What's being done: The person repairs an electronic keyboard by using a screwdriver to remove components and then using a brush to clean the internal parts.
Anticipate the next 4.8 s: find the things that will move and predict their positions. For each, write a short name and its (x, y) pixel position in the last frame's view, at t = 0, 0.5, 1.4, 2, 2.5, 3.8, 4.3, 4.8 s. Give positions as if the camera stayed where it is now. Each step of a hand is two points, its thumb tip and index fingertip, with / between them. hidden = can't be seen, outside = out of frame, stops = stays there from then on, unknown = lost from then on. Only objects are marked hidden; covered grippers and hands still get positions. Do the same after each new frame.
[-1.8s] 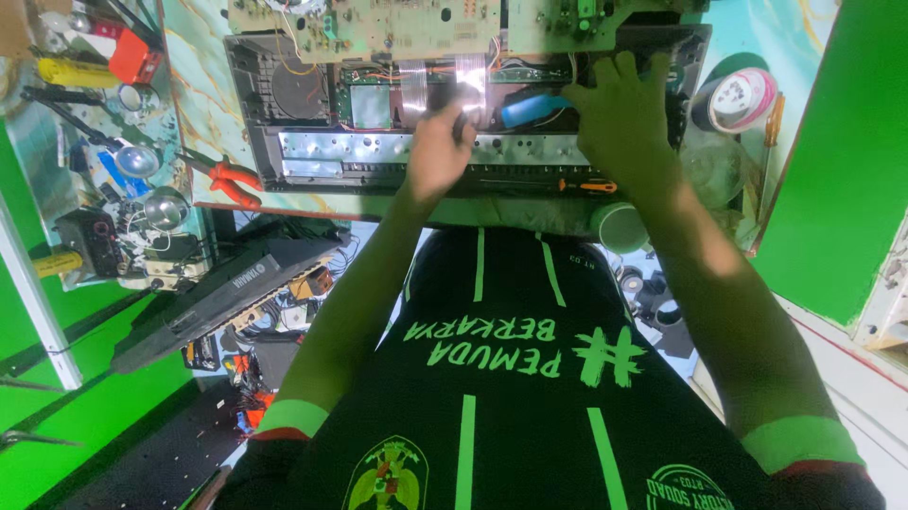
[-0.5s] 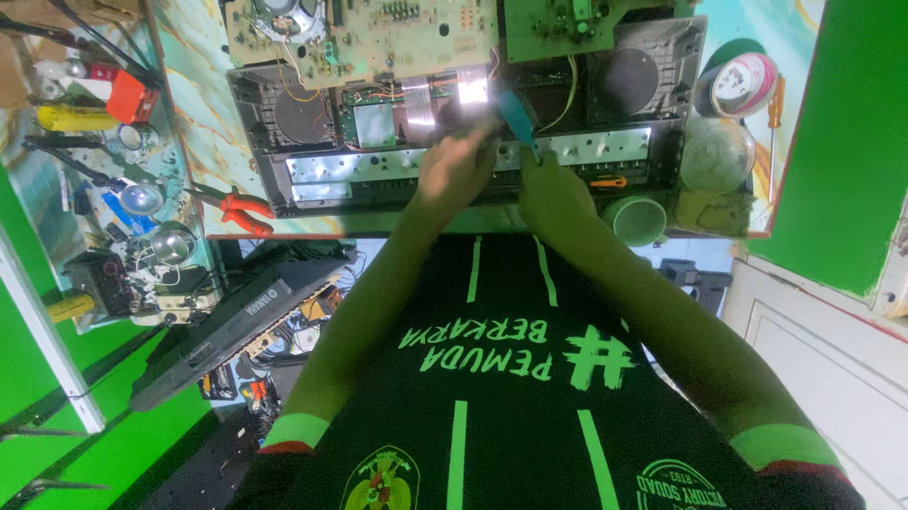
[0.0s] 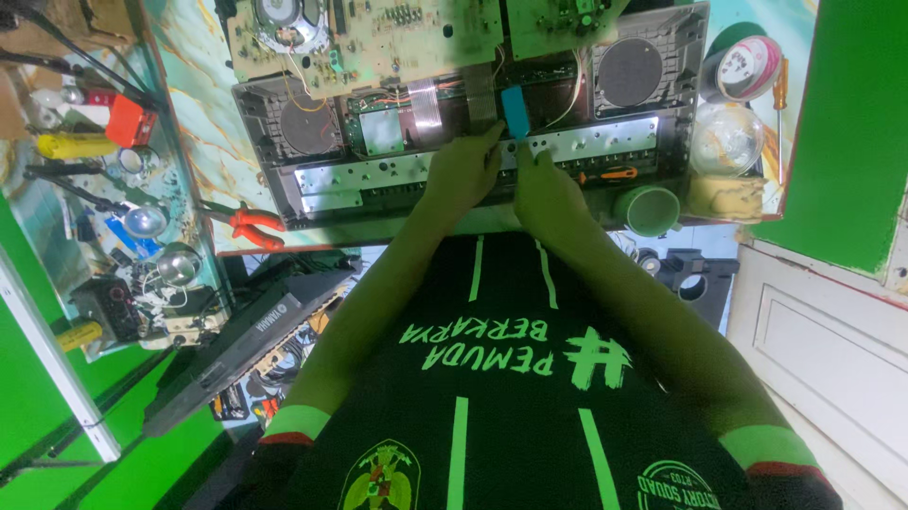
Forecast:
blue cleaning brush: (518, 125) (538, 124) (523, 129) (533, 141) (518, 141) (518, 131) (516, 112) (578, 111)
left hand: (498, 152)/(503, 122) (499, 164)/(507, 127) (501, 168)/(509, 121) (505, 177)/(504, 131) (506, 179)/(506, 137) (505, 175)/(504, 131) (492, 172)/(489, 128) (509, 152)/(502, 116)
right hand: (529, 194)/(531, 147) (547, 193)/(559, 196) (527, 185)/(534, 169) (536, 193)/(541, 168) (531, 186)/(537, 163) (522, 185)/(525, 157) (545, 160)/(533, 132) (608, 148)/(596, 124)

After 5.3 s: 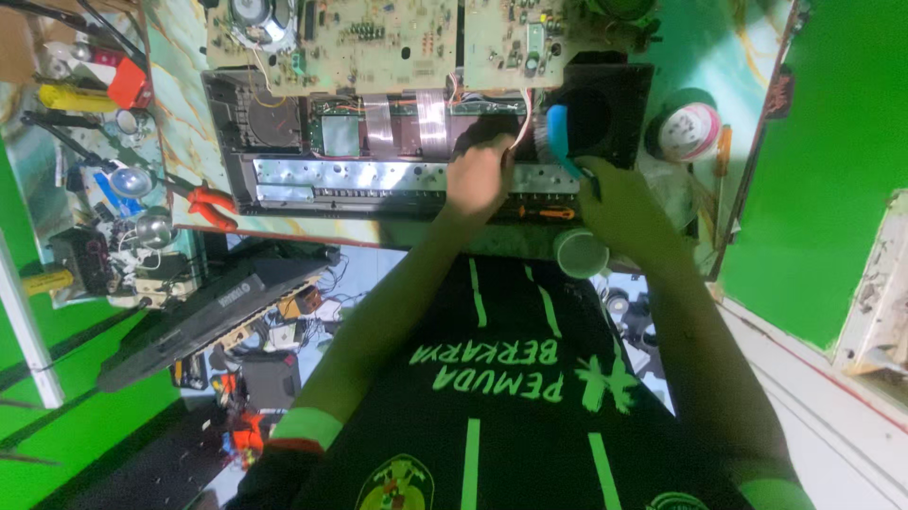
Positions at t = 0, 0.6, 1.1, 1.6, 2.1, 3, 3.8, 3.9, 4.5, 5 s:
blue cleaning brush: (562, 147) (550, 168) (532, 166) (542, 153) (535, 151) (539, 166) (517, 160) (511, 149) (522, 165) (523, 145)
white and orange wire: (525, 122) (528, 133) (539, 146) (533, 142) (531, 145) (536, 130) (518, 135) (515, 140) (513, 141) (502, 139)
left hand: (512, 159)/(512, 157) (508, 166)/(511, 151) (519, 181)/(512, 172) (501, 168)/(504, 141) (503, 179)/(499, 136) (512, 171)/(520, 152) (497, 163)/(499, 152) (496, 163)/(499, 150) (492, 161)/(496, 154) (489, 159)/(493, 150)
right hand: (586, 193)/(580, 172) (575, 190)/(567, 171) (566, 187)/(555, 165) (591, 184)/(567, 149) (583, 183)/(559, 152) (565, 211)/(551, 165) (546, 210)/(531, 165) (540, 207)/(531, 161) (538, 204)/(541, 178) (525, 214)/(536, 198)

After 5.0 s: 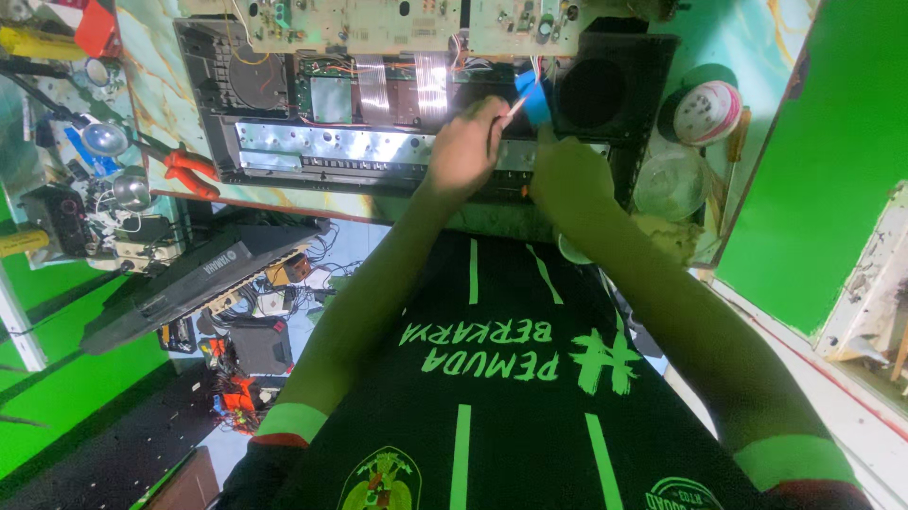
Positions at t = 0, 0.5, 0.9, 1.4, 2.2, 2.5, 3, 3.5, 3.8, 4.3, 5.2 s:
blue cleaning brush: (536, 109) (524, 125) (524, 123) (541, 113) (561, 137) (558, 139) (562, 143) (555, 147) (563, 137) (556, 140) (548, 136)
white and orange wire: (521, 99) (519, 97) (516, 100) (520, 96) (544, 111) (547, 127) (545, 129) (549, 127) (551, 119) stops
left hand: (501, 123)/(505, 113) (496, 117)/(498, 107) (494, 122)/(498, 112) (497, 117)/(500, 108) (524, 131)/(528, 119) (526, 141)/(528, 129) (527, 146)/(530, 133) (525, 151)/(530, 138) (522, 148)/(533, 132) (523, 156)/(532, 137) (516, 150)/(521, 137)
right hand: (534, 186)/(547, 169) (534, 179)/(539, 171) (527, 174)/(534, 171) (537, 177)/(545, 159) (548, 196)/(562, 158) (543, 190)/(559, 147) (541, 196)/(557, 169) (540, 188)/(553, 166) (554, 186)/(568, 151) (542, 196)/(555, 176) (536, 195)/(546, 180)

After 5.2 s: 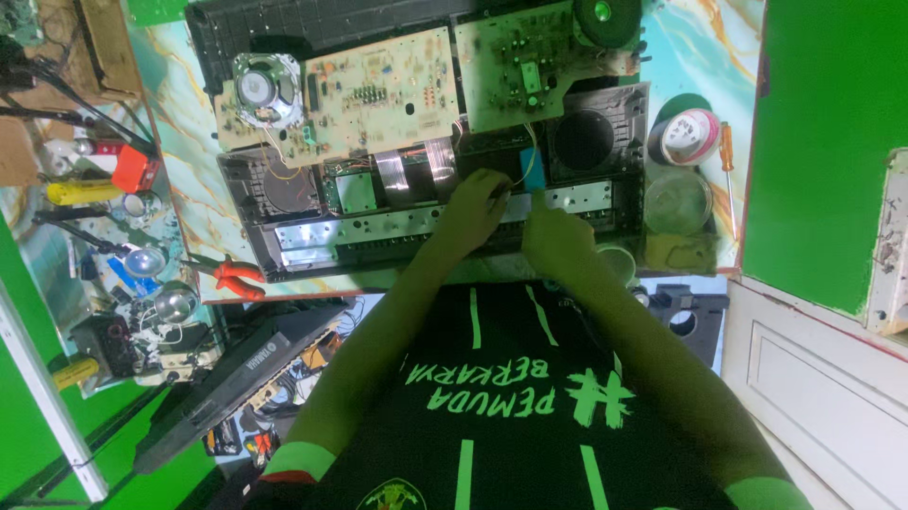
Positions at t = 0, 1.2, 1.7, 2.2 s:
blue cleaning brush: (533, 178) (524, 176) (566, 178) (504, 156)
white and orange wire: (529, 166) (523, 159) (517, 161) (503, 170)
left hand: (506, 197)/(508, 185) (499, 189)/(496, 179) (494, 199)/(492, 189) (461, 208)/(459, 201)
right hand: (534, 232)/(541, 217) (527, 225)/(537, 192) (588, 214)/(593, 192) (541, 170)/(530, 153)

